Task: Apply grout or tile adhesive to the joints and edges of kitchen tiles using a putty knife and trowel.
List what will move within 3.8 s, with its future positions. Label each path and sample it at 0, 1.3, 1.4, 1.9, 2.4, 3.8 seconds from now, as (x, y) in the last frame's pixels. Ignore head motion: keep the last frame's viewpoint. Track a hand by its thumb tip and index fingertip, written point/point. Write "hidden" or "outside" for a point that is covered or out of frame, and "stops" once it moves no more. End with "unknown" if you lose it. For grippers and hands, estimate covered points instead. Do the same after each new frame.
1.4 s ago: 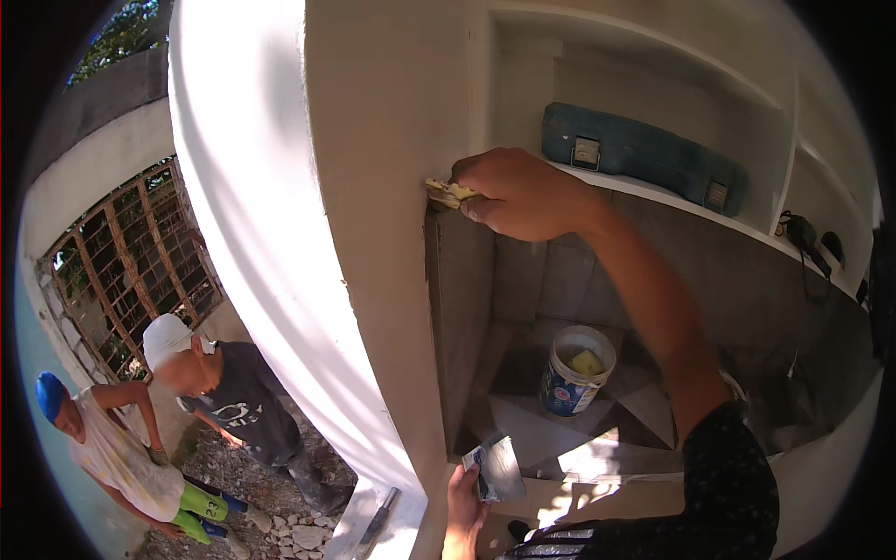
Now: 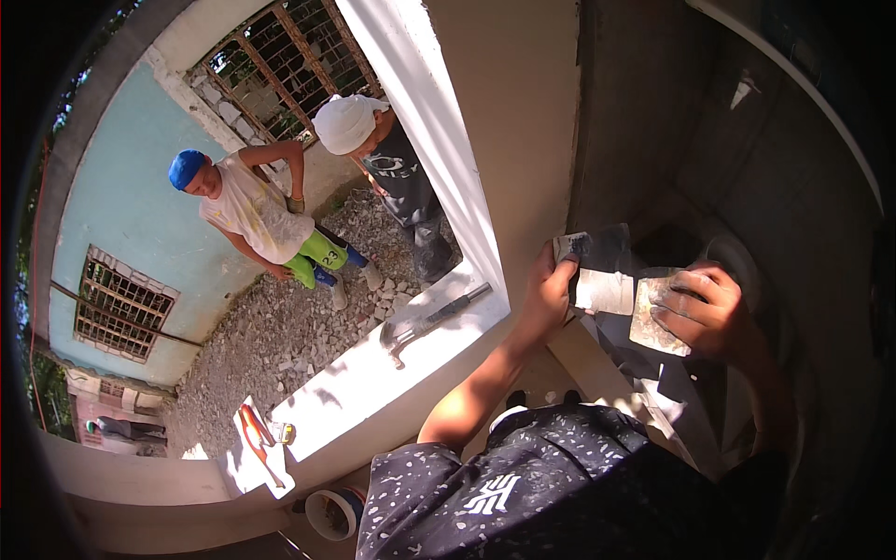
yellow-handled putty scraper: (661, 312) (673, 23) (665, 14) (667, 15) (662, 17) (689, 5)
wide steel scraper with black-and-white grip: (594, 269) (561, 303) (562, 304) (556, 303) stops
left hand: (573, 261)/(577, 241) (540, 296)/(551, 283) (542, 297)/(553, 284) (535, 297)/(546, 285) (537, 300)/(547, 287) (533, 301)/(547, 296)
right hand: (675, 322)/(663, 308) (698, 55)/(682, 20) (695, 50)/(678, 15) (693, 51)/(678, 15) (692, 55)/(679, 19) (700, 13)/(709, 18)

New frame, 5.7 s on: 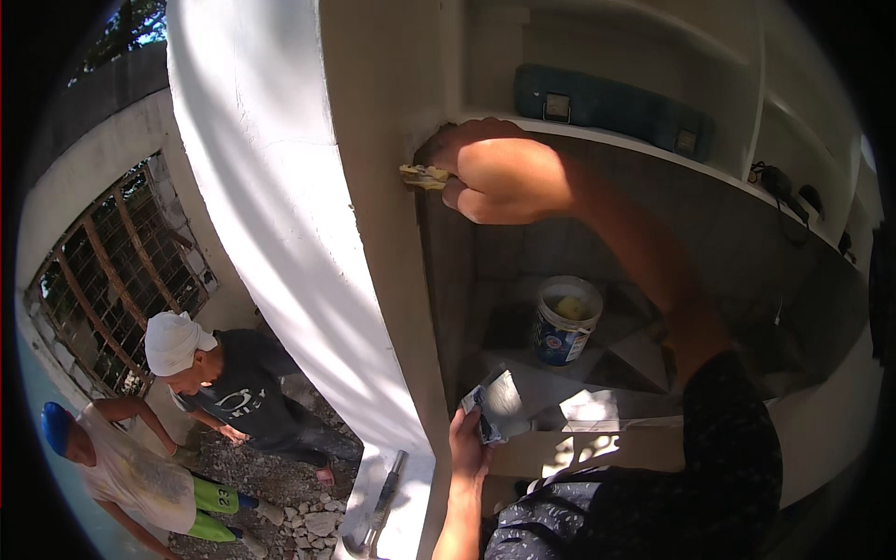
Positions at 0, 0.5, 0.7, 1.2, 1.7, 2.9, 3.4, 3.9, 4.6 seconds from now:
yellow-handled putty scraper: (426, 176) (504, 347) (484, 230) (425, 192) (461, 353) (627, 395) (708, 351) (683, 340) (716, 352)
wide steel scraper with black-and-white grip: (496, 407) (460, 408) (478, 418) (459, 444) (458, 442) (560, 410) (673, 380) (675, 378) (695, 372)
left hand: (471, 410)/(480, 397) (447, 417)/(456, 404) (458, 425)/(461, 396) (441, 448)/(447, 418) (442, 443)/(450, 428) (550, 396)/(552, 397) (667, 377)/(674, 377) (672, 380)/(674, 375) (688, 370)/(688, 368)
right hand: (459, 191)/(465, 186) (532, 349)/(507, 344) (510, 248)/(489, 219) (438, 215)/(428, 196) (482, 375)/(458, 355) (635, 407)/(631, 393) (709, 357)/(708, 354) (682, 354)/(682, 353) (720, 361)/(717, 354)

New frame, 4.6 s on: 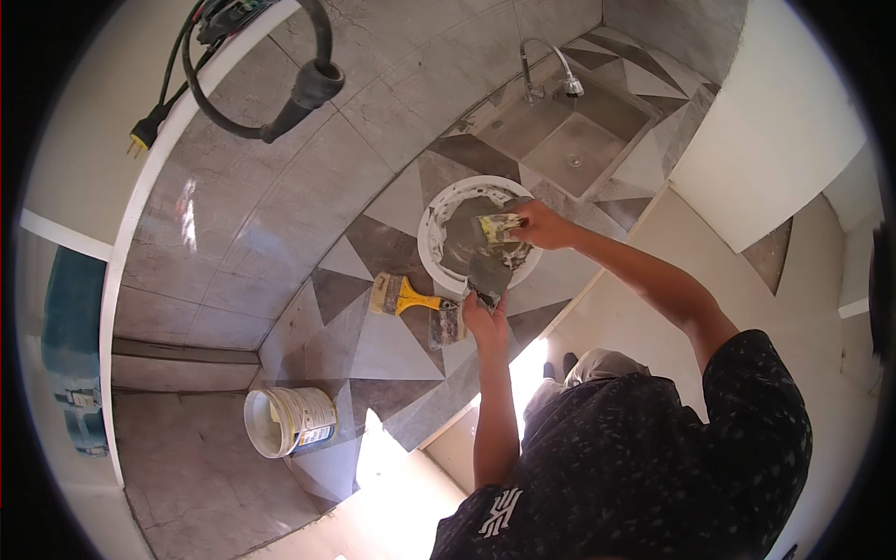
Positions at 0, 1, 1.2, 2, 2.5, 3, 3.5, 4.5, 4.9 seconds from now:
yellow-handled putty scraper: (498, 230) (751, 163) (754, 154) (734, 85) (716, 66) (718, 82) (728, 99) (716, 94) (720, 76)
wide steel scraper with black-and-white grip: (489, 277) (710, 171) (724, 148) (698, 82) (685, 90) (674, 80) (697, 83) (668, 73) (677, 85)
left hand: (472, 290)/(475, 277) (704, 164)/(702, 163) (717, 140)/(720, 140) (694, 73)/(692, 73) (679, 78)/(679, 81) (669, 68)/(669, 72) (692, 70)/(691, 72) (665, 61)/(661, 64) (672, 74)/(670, 76)
right hand: (515, 239)/(506, 227) (754, 179)/(751, 165) (761, 173)/(758, 155) (734, 91)/(735, 89) (715, 73)/(719, 69) (714, 84)/(718, 80) (732, 109)/(729, 97) (712, 94)/(712, 93) (721, 80)/(718, 83)

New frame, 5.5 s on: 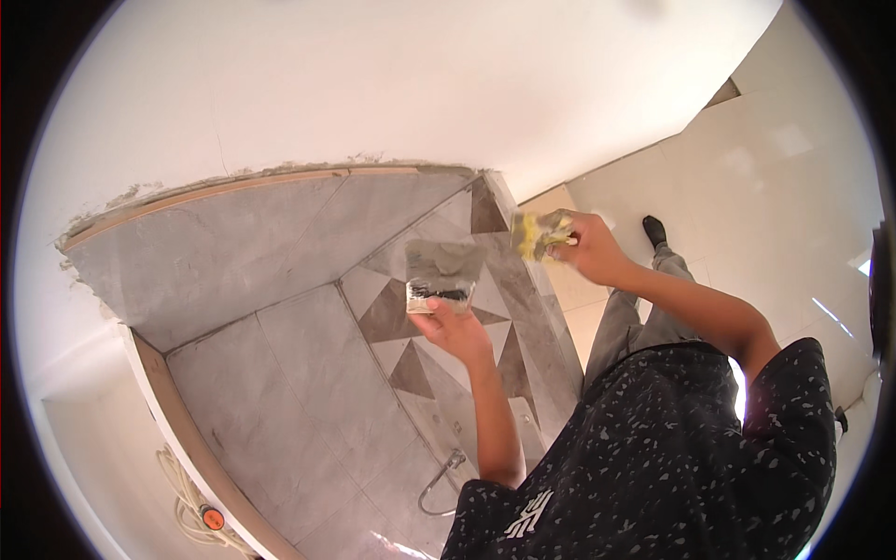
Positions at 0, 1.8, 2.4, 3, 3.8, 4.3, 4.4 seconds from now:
yellow-handled putty scraper: (539, 235) (481, 192) (392, 173) (521, 260) (482, 187) (506, 190) (510, 186)
wide steel scraper with black-and-white grip: (442, 276) (450, 334) (489, 290) (457, 290) (451, 353) (456, 350) (458, 347)
left hand: (434, 300)/(433, 287) (436, 355)/(437, 345) (467, 310)/(468, 291) (455, 318)/(449, 300) (438, 372)/(438, 364) (442, 366)/(439, 357) (444, 364)/(439, 355)
right hand: (554, 249)/(532, 236) (488, 205)/(489, 203) (423, 188)/(423, 186) (535, 262)/(519, 249) (496, 208)/(486, 188) (520, 207)/(506, 189) (517, 204)/(507, 186)

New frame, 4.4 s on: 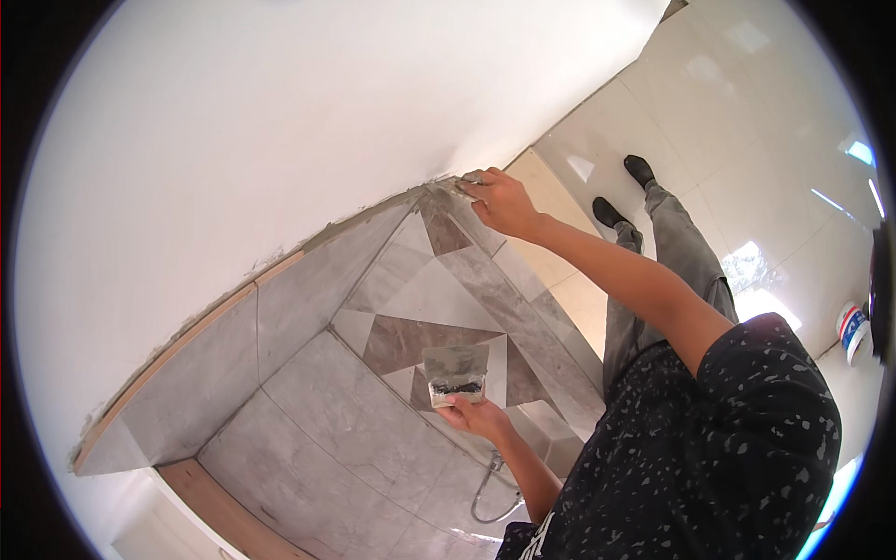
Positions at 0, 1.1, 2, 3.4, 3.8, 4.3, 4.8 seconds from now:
yellow-handled putty scraper: (461, 186) (455, 190) (472, 186) (511, 256) (503, 252) (447, 193) (474, 188)
wide steel scraper with black-and-white grip: (456, 375) (459, 382) hidden (462, 330) (462, 291) (425, 334) (444, 351)
right hand: (475, 204)/(457, 189) (471, 209)/(457, 190) (483, 198)/(484, 197) (541, 262)/(517, 265) (532, 247)/(507, 253) (466, 209)/(451, 194) (488, 198)/(485, 196)

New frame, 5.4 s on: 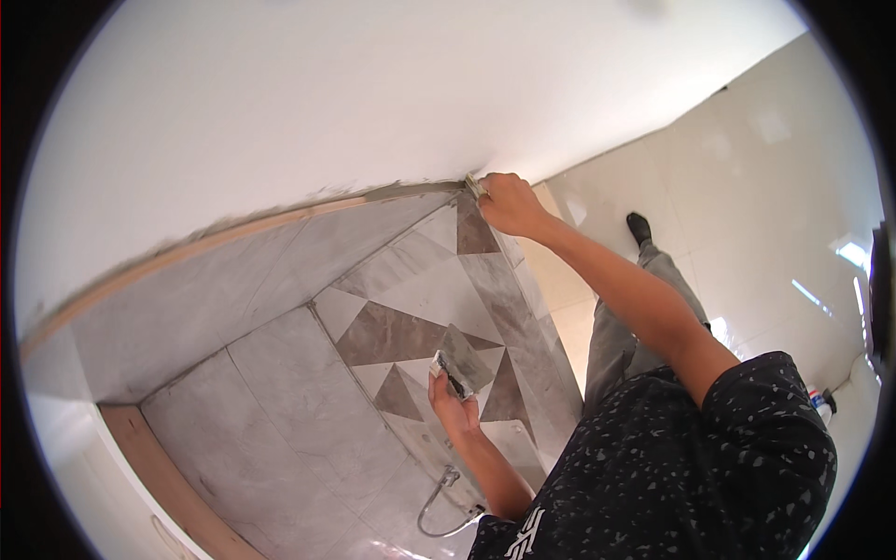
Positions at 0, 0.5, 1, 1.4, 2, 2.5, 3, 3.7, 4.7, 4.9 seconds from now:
yellow-handled putty scraper: (475, 188) (440, 194) (364, 377) (601, 404) (653, 498) (563, 536) (524, 511) (532, 520) (590, 548) (625, 529)
wide steel scraper with black-and-white grip: (461, 364) (472, 344) (489, 337) (589, 450) (694, 492) (660, 536) (576, 532) (567, 535) (583, 531) (598, 531)
left hand: (438, 373)/(437, 355) (454, 355)/(452, 334) (469, 354)/(466, 333) (584, 460)/(584, 451) (699, 496)/(692, 496) (664, 537)/(659, 536) (582, 534)/(574, 531) (575, 537)/(568, 532) (578, 536)/(576, 533) (589, 538)/(586, 534)
right hand: (486, 200)/(492, 200) (450, 192)/(455, 195) (403, 382)/(353, 387) (629, 385)/(603, 415) (658, 495)/(647, 500) (568, 537)/(564, 532) (520, 518)/(519, 510) (538, 521)/(530, 517) (607, 540)/(594, 553) (643, 519)/(626, 535)

